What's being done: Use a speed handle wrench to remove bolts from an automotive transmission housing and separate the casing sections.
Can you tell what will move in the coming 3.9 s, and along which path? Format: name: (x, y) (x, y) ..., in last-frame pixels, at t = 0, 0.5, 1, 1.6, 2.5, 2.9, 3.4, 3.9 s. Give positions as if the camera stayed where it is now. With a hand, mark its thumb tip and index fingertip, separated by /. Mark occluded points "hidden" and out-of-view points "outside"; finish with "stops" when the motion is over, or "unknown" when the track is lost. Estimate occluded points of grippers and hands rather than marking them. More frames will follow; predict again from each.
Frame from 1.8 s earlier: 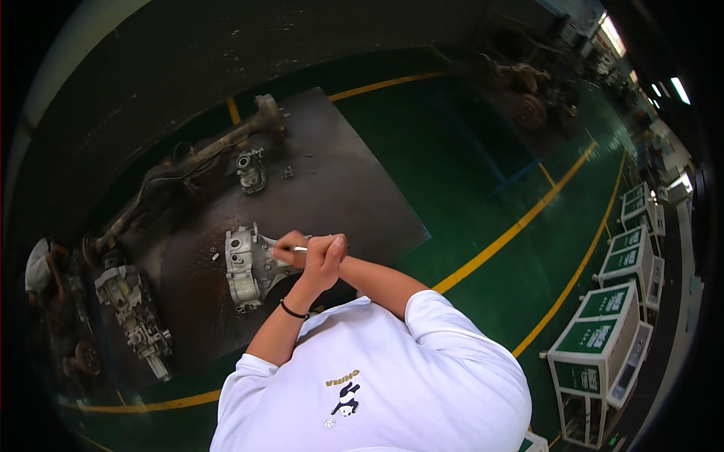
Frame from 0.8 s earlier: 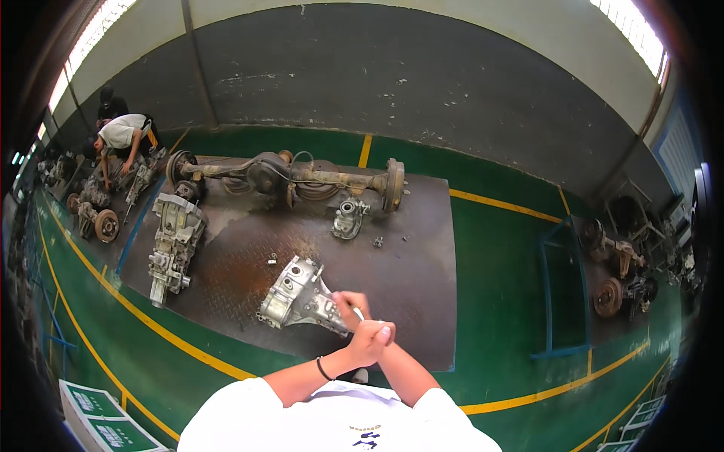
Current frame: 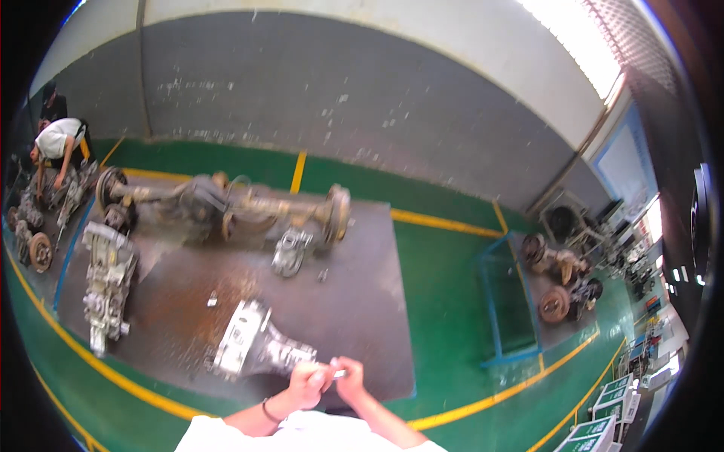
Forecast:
chrome speed handle wrench: (338, 374) (334, 371) (330, 369) (339, 368) (338, 379) (337, 385) (327, 395) (330, 393)
left hand: (322, 372)/(321, 388) (320, 355)/(319, 361) (321, 342)/(320, 363) (325, 352)/(319, 372) (361, 402)/(350, 404) (322, 377)/(323, 384) (378, 425)/(363, 423) (371, 368)/(356, 374)
right hand: (331, 363)/(333, 373) (322, 332)/(321, 324) (320, 381)/(318, 366) (323, 375)/(331, 376) (288, 405)/(296, 408) (328, 387)/(332, 387) (291, 376)/(302, 381) (307, 398)/(312, 400)

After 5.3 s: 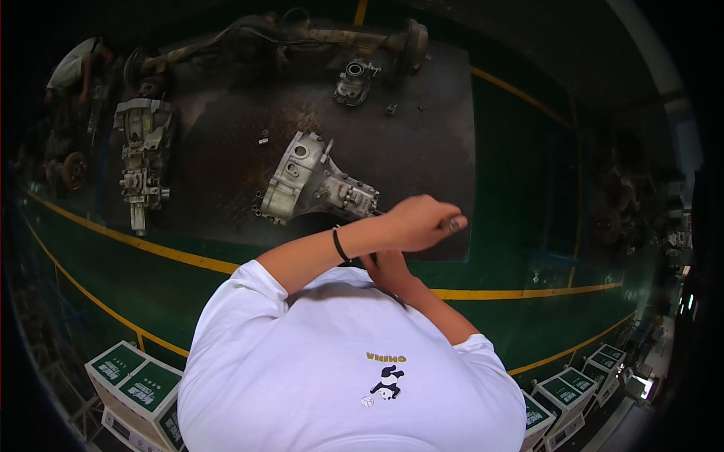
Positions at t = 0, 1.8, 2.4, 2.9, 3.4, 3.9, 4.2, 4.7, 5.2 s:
chrome speed handle wrench: (451, 225) (407, 222) (408, 226) (399, 224) (408, 224) (414, 232) (432, 211) (393, 233) (418, 226)
left hand: (461, 226)/(444, 228) (423, 248)/(407, 252) (416, 230)/(394, 237) (421, 228)/(403, 233) (413, 214)/(392, 224) (410, 210)/(390, 228) (355, 169)/(356, 209) (366, 204)/(371, 225) (378, 194)/(384, 213)
right hand: (365, 241)/(366, 226) (393, 195)/(391, 195) (397, 212)/(395, 216) (399, 220)/(398, 221) (396, 222)/(396, 218) (395, 233)/(400, 216) (379, 236)/(391, 210) (430, 250)/(424, 231) (426, 250)/(431, 244)

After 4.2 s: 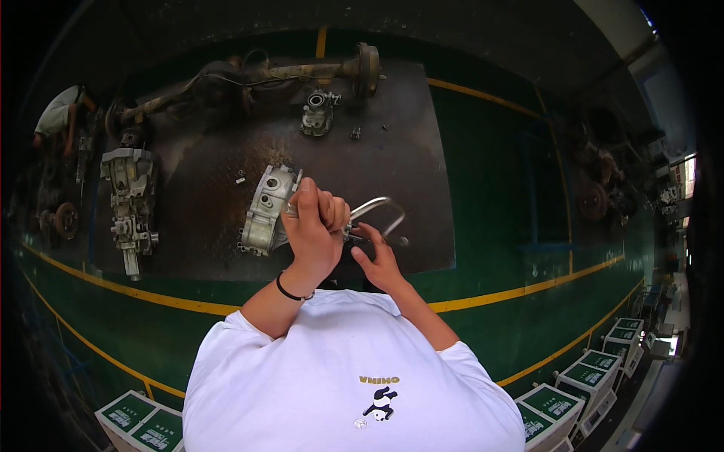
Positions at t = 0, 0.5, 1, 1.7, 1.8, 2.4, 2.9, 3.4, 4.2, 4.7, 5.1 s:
chrome speed handle wrench: (376, 205) (358, 244) (395, 231) (432, 213) (423, 211) (423, 215) (416, 217) stops
large silver transmission housing with gears: (276, 211) (276, 211) (276, 211) (276, 211) (276, 211) (276, 211) (276, 211) (276, 211) (295, 215) stops
left hand: (306, 182)/(315, 220) (336, 221)/(344, 241) (347, 212)/(356, 228) (410, 202)/(410, 205) (406, 214)/(403, 203) (278, 231)/(283, 241) (227, 237)/(231, 251) (221, 240)/(221, 247) (267, 245)/(249, 237) (256, 241)/(248, 239) (249, 224)/(250, 224)
right hand: (354, 250)/(362, 225) (407, 257)/(399, 240) (407, 260)/(411, 253) (401, 243)/(401, 248) (396, 243)/(398, 249) (420, 243)/(419, 250) (415, 246)/(415, 254) (415, 245)/(419, 247) (364, 248)/(362, 239) (360, 259)/(362, 243) (363, 260)/(360, 246)

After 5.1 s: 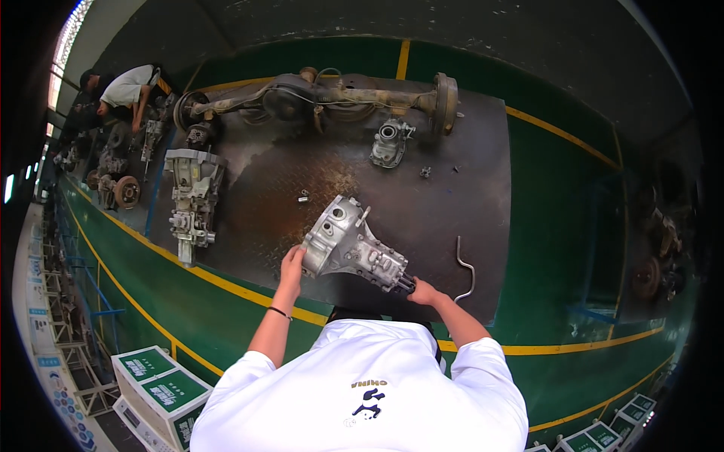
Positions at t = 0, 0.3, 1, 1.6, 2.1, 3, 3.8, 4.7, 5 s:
large silver transmission housing with gears: (354, 245) (380, 252) (405, 260) (391, 240) (368, 218) (367, 206) (376, 207) (372, 190) (366, 189)
left hand: (304, 248)/(306, 246) (338, 234)/(334, 231) (372, 227)/(365, 208) (366, 180)/(359, 173) (339, 203)/(339, 198) (362, 207)/(356, 191) (376, 157)/(379, 152) (381, 170)/(384, 163) (381, 170)/(385, 164)
right hand: (409, 297)/(410, 282) (416, 315)/(413, 303) (443, 346)/(443, 334) (442, 306)/(445, 300) (406, 222)/(411, 223) (426, 211)/(429, 218) (413, 273)/(408, 276) (376, 216)/(387, 225) (367, 217)/(378, 224)

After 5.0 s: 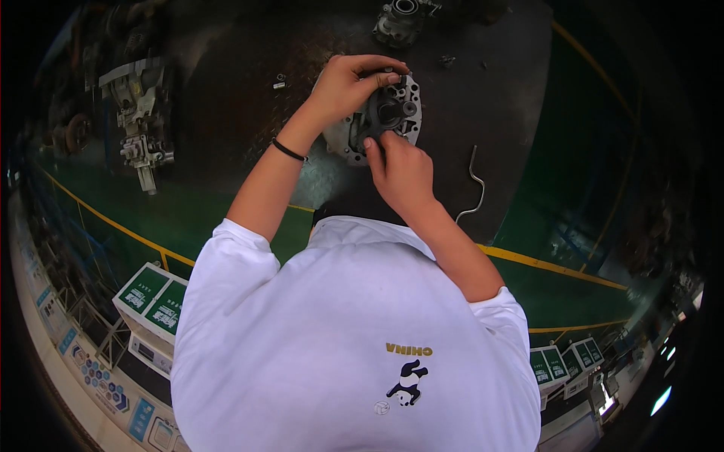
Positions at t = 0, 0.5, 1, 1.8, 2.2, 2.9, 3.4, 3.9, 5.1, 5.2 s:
large silver transmission housing with gears: (373, 115) (364, 101) (363, 109) (361, 111) (362, 112) (362, 110) (360, 117) (362, 118) (370, 114) (370, 114)
left hand: (395, 76)/(402, 66) (365, 103)/(356, 83) (358, 99)/(351, 82) (356, 103)/(348, 82) (362, 103)/(358, 93) (362, 104)/(351, 87) (376, 122)/(357, 93) (367, 126)/(351, 94) (377, 126)/(352, 84) (378, 127)/(353, 84)
right hand: (368, 143)/(384, 154) (351, 136)/(369, 137) (392, 152)/(400, 136) (383, 147)/(404, 112) (371, 149)/(401, 107) (376, 149)/(403, 110) (381, 155)/(408, 118) (382, 156)/(409, 118) (437, 65)/(462, 48) (433, 50)/(459, 33)

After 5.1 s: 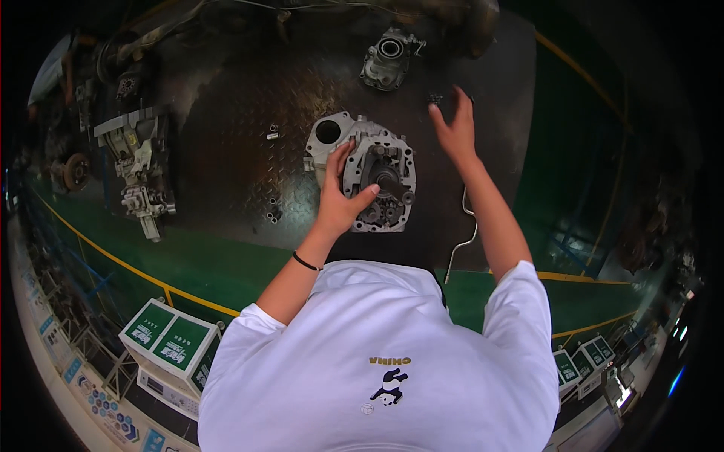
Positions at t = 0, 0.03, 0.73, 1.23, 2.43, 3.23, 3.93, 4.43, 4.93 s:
large silver transmission housing with gears: (369, 175) (369, 175) (361, 168) (363, 176) (370, 175) (365, 175) (354, 176) stops
small silver transmission end cover: (389, 61) (389, 61) (393, 71) (425, 92) (529, 274) (521, 229) (489, 193) (457, 170) (450, 176)
left hand: (377, 187)/(349, 143) (377, 188)/(350, 144) (380, 194)/(351, 147) (375, 185)/(351, 146) (345, 162)/(336, 142) (319, 168)/(321, 153) (298, 178)/(290, 165) (312, 172)/(304, 159) (314, 181)/(305, 168)
right hand: (431, 112)/(454, 91) (426, 96)/(450, 75) (383, 62)/(408, 51) (436, 78)/(458, 67) (553, 345)/(577, 283) (556, 283)/(542, 254) (528, 230)/(530, 199) (488, 185)/(513, 168) (467, 192)/(503, 171)

